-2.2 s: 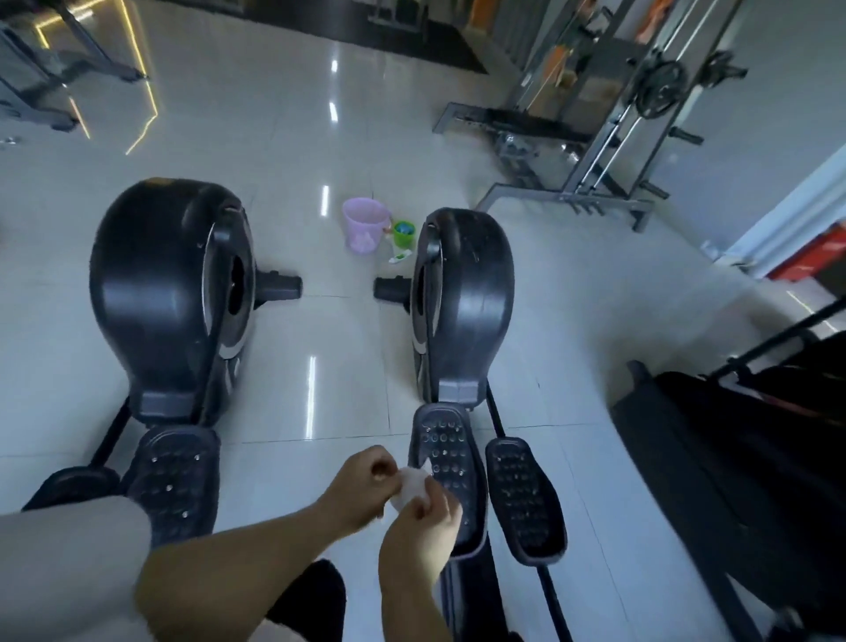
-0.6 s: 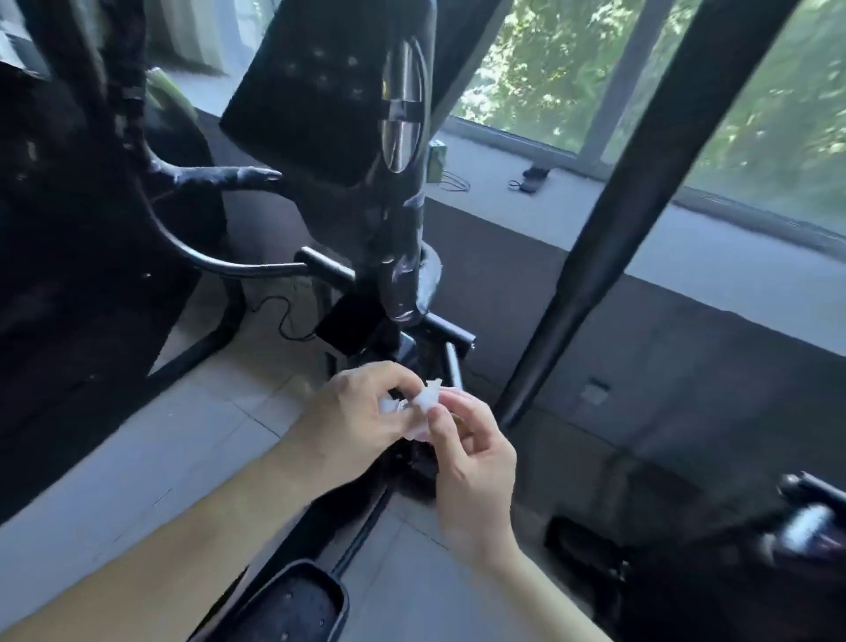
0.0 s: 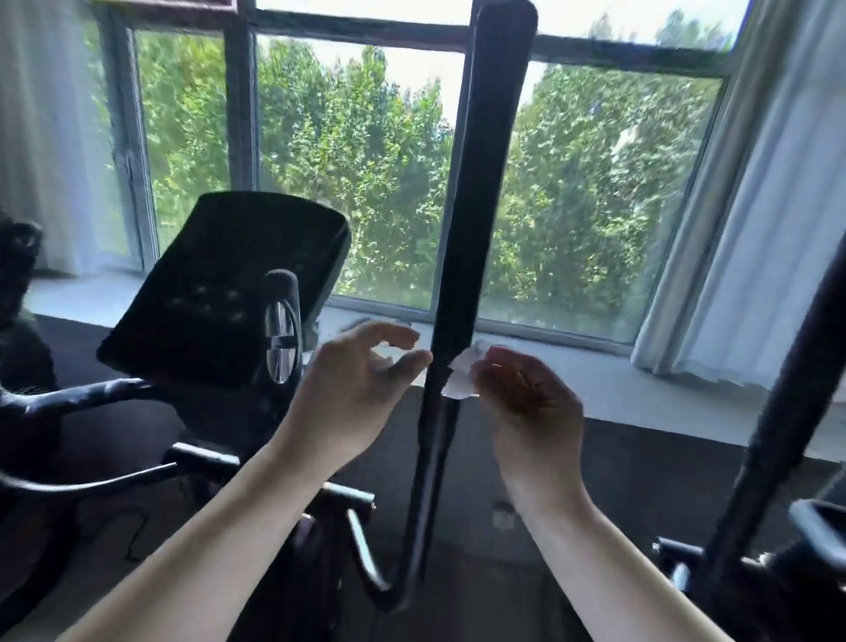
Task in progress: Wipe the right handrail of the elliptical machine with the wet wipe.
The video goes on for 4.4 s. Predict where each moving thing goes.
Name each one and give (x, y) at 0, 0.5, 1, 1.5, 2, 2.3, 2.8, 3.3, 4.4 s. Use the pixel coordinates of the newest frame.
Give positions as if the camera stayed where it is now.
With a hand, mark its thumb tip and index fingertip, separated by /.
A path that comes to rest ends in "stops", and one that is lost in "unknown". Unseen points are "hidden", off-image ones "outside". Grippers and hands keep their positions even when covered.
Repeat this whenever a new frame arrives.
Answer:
white wet wipe: (463, 372) outside (491, 131) (487, 127) (497, 112) (464, 278) (453, 320) (449, 356) (477, 45)
crumpled white wipe wrapper: hidden hidden hidden hidden hidden (408, 343) (399, 421) (398, 441) hidden
left hand: (425, 357)/(421, 345) (484, 173)/(463, 158) (488, 182)/(479, 168) (483, 183)/(475, 167) (454, 250)/(452, 238) (449, 267)/(451, 254) (434, 353)/(434, 338) (432, 374)/(431, 362) (474, 37)/(464, 49)
right hand: (473, 373)/(481, 363) outside (511, 138)/(493, 129) (514, 134)/(500, 122) (493, 130)/(499, 138) (471, 296)/(475, 298) (459, 331)/(468, 333) (460, 352)/(468, 356) (539, 146)/(535, 100)

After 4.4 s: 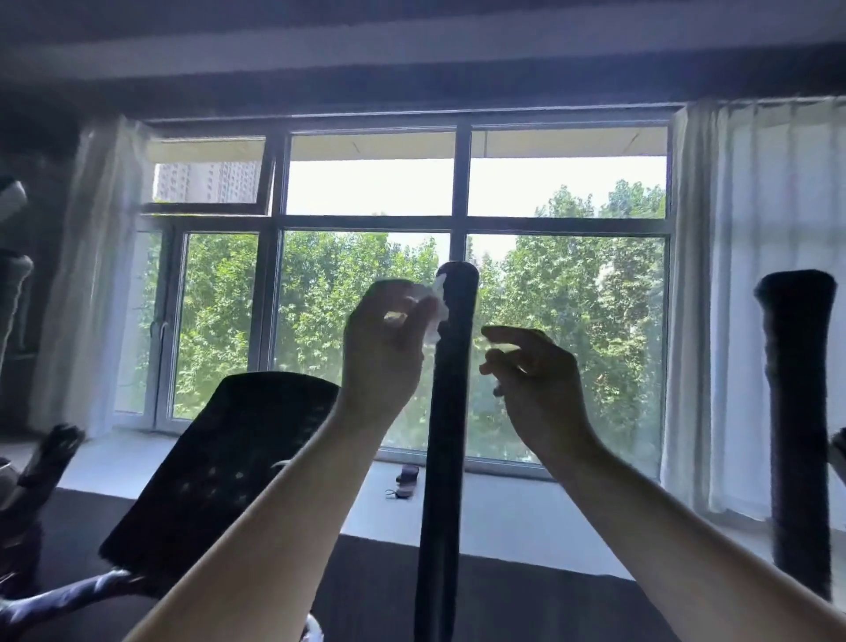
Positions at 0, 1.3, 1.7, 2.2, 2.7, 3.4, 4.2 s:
white wet wipe: (435, 303) (436, 324) (434, 398) (441, 421) (436, 468) (423, 598) (422, 591)
left hand: (431, 299)/(426, 305) (441, 304)/(439, 323) (441, 395)/(435, 415) (445, 416)/(444, 423) (431, 463)/(432, 459) (426, 604)/(437, 606) (422, 590)/(424, 582)
right hand: (492, 358)/(481, 334) (472, 364)/(462, 342) (470, 390)/(462, 367) (479, 427)/(468, 394) (469, 482)/(459, 446) (464, 551)/(460, 508) (470, 584)/(457, 549)

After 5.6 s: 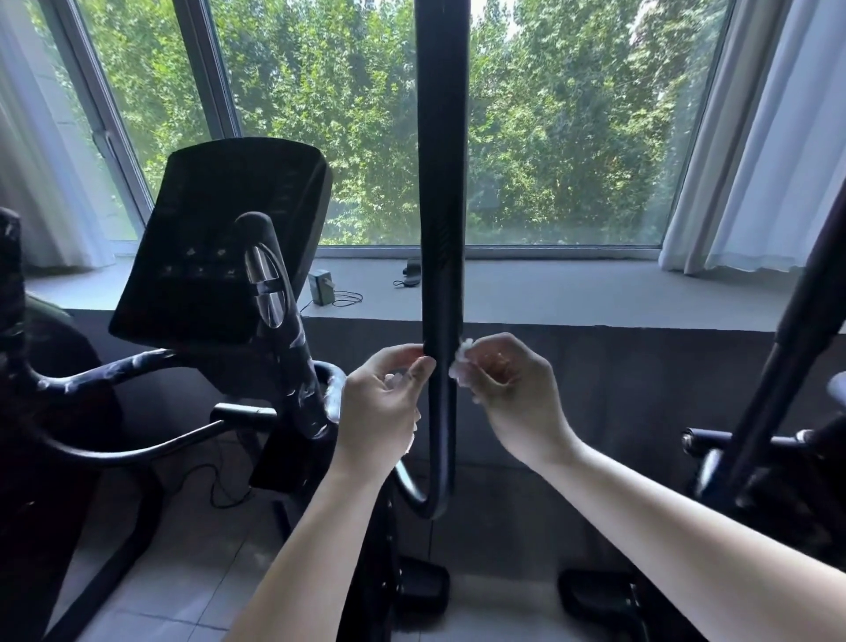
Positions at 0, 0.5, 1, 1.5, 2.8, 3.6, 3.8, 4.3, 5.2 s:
white wet wipe: (460, 363) (442, 403) (455, 385) (446, 494) (428, 500) (412, 472) (424, 495) (467, 486) (432, 485)
crumpled white wipe wrapper: (395, 381) (404, 460) (406, 478) (404, 508) (429, 511) (432, 506) (427, 508) (402, 525) (388, 506)
left hand: (427, 359)/(426, 353) (420, 407)/(426, 398) (423, 419)/(429, 412) (425, 457)/(429, 453) (442, 478)/(438, 468) (446, 476)/(443, 470) (445, 476)/(438, 473) (424, 495)/(420, 489) (415, 480)/(414, 474)
right hand: (455, 369)/(466, 367) (436, 410)/(459, 411) (445, 389)/(455, 374) (434, 501)/(439, 505) (430, 508)/(416, 501) (409, 471)/(404, 466) (429, 504)/(420, 499) (460, 489)/(461, 478) (449, 487)/(450, 490)

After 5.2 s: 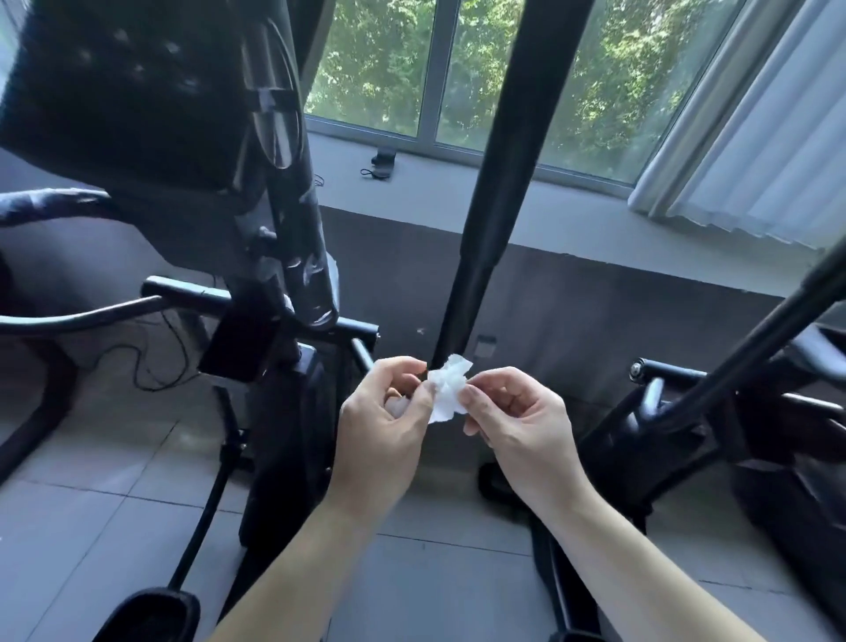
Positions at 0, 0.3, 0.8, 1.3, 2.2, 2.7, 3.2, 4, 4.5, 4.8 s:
white wet wipe: (447, 388) (443, 363) (449, 305) (428, 379) (418, 402) (384, 391) (363, 346) (413, 398) (420, 406) (425, 447)
crumpled white wipe wrapper: (397, 405) (402, 384) hidden hidden hidden hidden hidden (387, 444) (404, 491) (416, 527)
left hand: (428, 381)/(430, 375) (445, 367)/(448, 363) (459, 306)/(451, 281) (436, 378)/(443, 385) (420, 412)/(422, 387) (376, 408)/(389, 387) (377, 342)/(373, 349) (425, 405)/(425, 381) (438, 402)/(433, 389) (439, 444)/(428, 416)
right hand: (465, 392)/(467, 395) (461, 367)/(453, 367) (493, 322)/(482, 303) (477, 356)/(468, 328) (437, 386)/(453, 361) (435, 391)/(449, 365) (434, 390)/(450, 363) (438, 389)/(448, 368) (445, 385)/(451, 366) (453, 429)/(453, 418)

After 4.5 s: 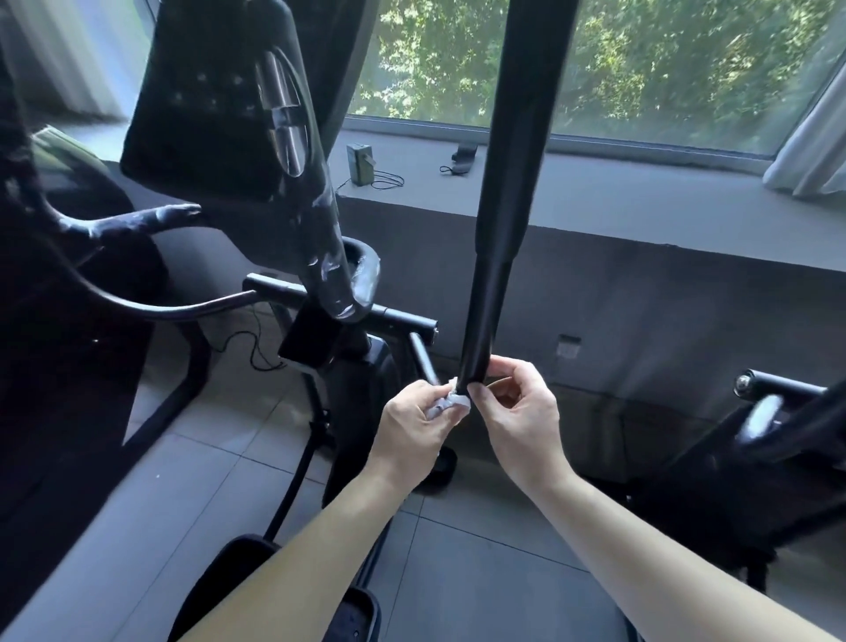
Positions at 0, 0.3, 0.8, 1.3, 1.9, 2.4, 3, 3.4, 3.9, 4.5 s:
white wet wipe: (449, 402) (445, 443) (435, 475) (378, 440) (352, 226) (323, 17) (302, 57) (314, 81) (318, 107) (322, 100)
crumpled white wipe wrapper: (422, 483) (427, 519) (391, 512) (344, 522) (209, 302) (235, 236) (228, 150) (228, 155) (228, 158) (238, 169)
left hand: (467, 400)/(465, 387) (458, 442)/(451, 413) (424, 476)/(427, 474) (362, 442)/(372, 443) (258, 257)/(261, 227) (268, 108)/(250, 91) (259, 44)/(241, 26) (262, 45)/(248, 16) (260, 47)/(249, 26) (262, 50)/(245, 32)
right hand: (474, 384)/(480, 364) (477, 429)/(476, 417) (452, 459)/(445, 458) (389, 444)/(375, 407) (348, 221)/(360, 210) (317, 33)/outside (313, 55)/(299, 38) (325, 87)/(305, 75) (327, 113)/(310, 96) (334, 109)/(319, 78)

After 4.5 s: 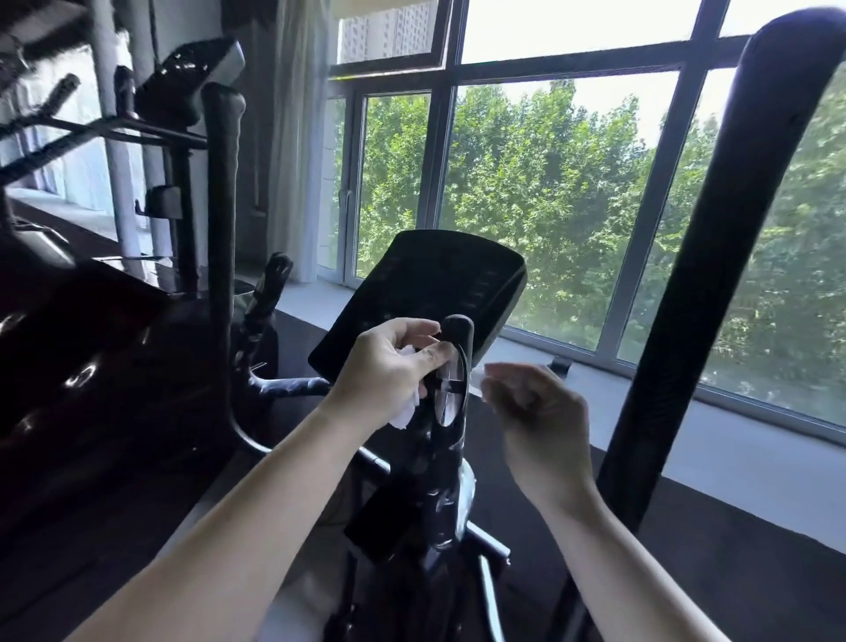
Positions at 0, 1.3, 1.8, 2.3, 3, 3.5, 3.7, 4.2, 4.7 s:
white wet wipe: (480, 383) (469, 351) (452, 356) (446, 382) (440, 444) (437, 446) (458, 375) (465, 441) (449, 444)
crumpled white wipe wrapper: (404, 410) (397, 424) (398, 423) (395, 434) (390, 444) (387, 470) (388, 473) (386, 475) (397, 447)
left hand: (449, 345)/(440, 329) (440, 357)/(434, 362) (438, 357)/(434, 363) (427, 365)/(432, 365) (429, 384)/(431, 374) (430, 416)/(426, 402) (432, 416)/(428, 404) (428, 407)/(424, 392) (454, 437)/(453, 442)
right hand: (485, 387)/(483, 372) (479, 346)/(460, 344) (464, 364)/(447, 352) (443, 387)/(438, 380) (437, 423)/(430, 418) (437, 433)/(426, 423) (458, 372)/(450, 365) (480, 429)/(479, 421) (464, 432)/(468, 437)

